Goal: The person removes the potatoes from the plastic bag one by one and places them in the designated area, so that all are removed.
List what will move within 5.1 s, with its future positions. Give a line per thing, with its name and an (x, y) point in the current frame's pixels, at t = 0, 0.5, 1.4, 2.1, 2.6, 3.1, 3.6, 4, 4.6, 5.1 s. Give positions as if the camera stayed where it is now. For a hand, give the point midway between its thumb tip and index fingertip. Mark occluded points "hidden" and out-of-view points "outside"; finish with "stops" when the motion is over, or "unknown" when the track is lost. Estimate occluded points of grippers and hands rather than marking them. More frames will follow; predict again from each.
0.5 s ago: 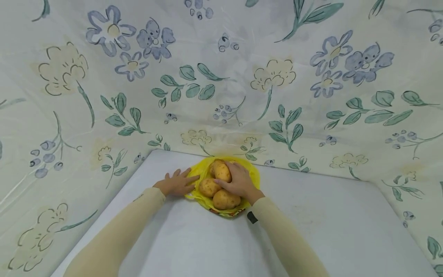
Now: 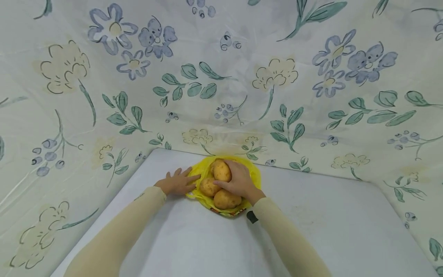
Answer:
small yellow potato: (221, 171) (223, 170) (230, 172) (234, 170) (238, 165) (253, 158) (269, 151) (273, 151) (274, 158) (274, 164)
right hand: (207, 169) (209, 170) (214, 170) (218, 169) (222, 163) (236, 156) (252, 150) (257, 149) (258, 155) (259, 160)

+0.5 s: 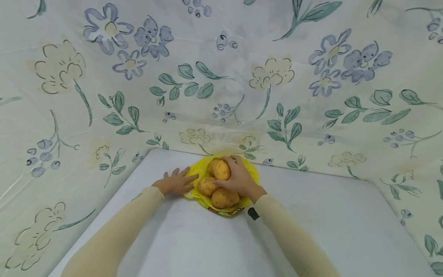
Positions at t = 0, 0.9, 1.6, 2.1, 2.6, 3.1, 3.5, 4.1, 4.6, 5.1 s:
small yellow potato: (221, 170) (227, 172) (231, 170) (235, 165) (250, 157) (267, 150) (271, 151) (272, 157) (271, 163) (271, 168)
right hand: (206, 169) (212, 170) (215, 168) (220, 163) (234, 156) (249, 149) (254, 149) (256, 155) (256, 159) (257, 165)

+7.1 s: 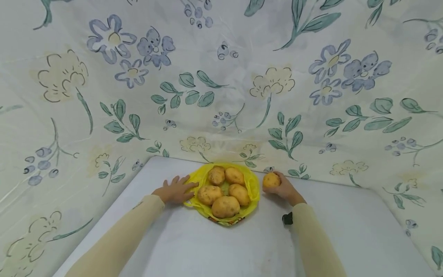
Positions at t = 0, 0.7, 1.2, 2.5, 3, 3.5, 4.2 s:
right hand: (256, 179) (257, 179) (257, 179) (266, 170) (277, 166) unknown

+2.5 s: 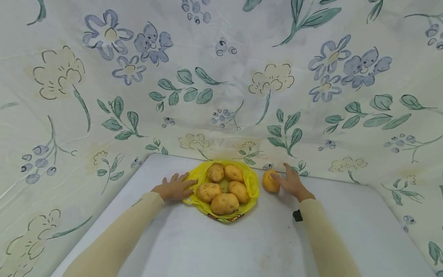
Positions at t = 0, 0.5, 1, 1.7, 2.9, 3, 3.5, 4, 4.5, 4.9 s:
right hand: (265, 168) (277, 164) unknown

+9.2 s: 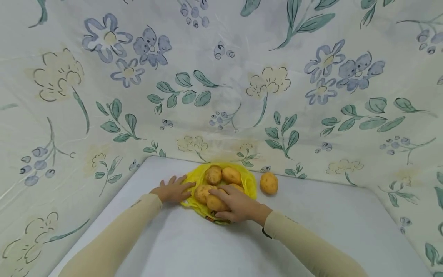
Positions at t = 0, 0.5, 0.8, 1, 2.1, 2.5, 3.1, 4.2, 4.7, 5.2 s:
large oval yellow potato: (217, 202) (220, 198) (220, 196) (221, 197) (224, 200) (226, 200) (230, 189) (250, 172) (248, 176) (248, 179)
right hand: (201, 201) (202, 198) (203, 195) (203, 195) (208, 201) (207, 200) (212, 190) (231, 171) (232, 176) (232, 178)

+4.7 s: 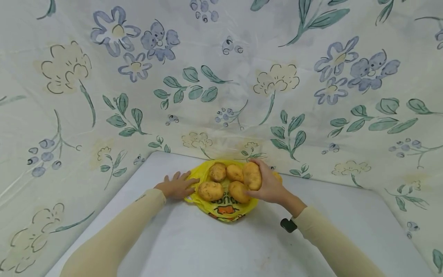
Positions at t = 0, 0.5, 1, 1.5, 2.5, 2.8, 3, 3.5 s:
large oval yellow potato: (252, 175) (252, 178) (261, 174) (271, 171) (287, 166) (291, 165) (294, 166) (297, 170)
right hand: (236, 175) (236, 177) (243, 173) (252, 169) (269, 163) (274, 163) (278, 163) (282, 168)

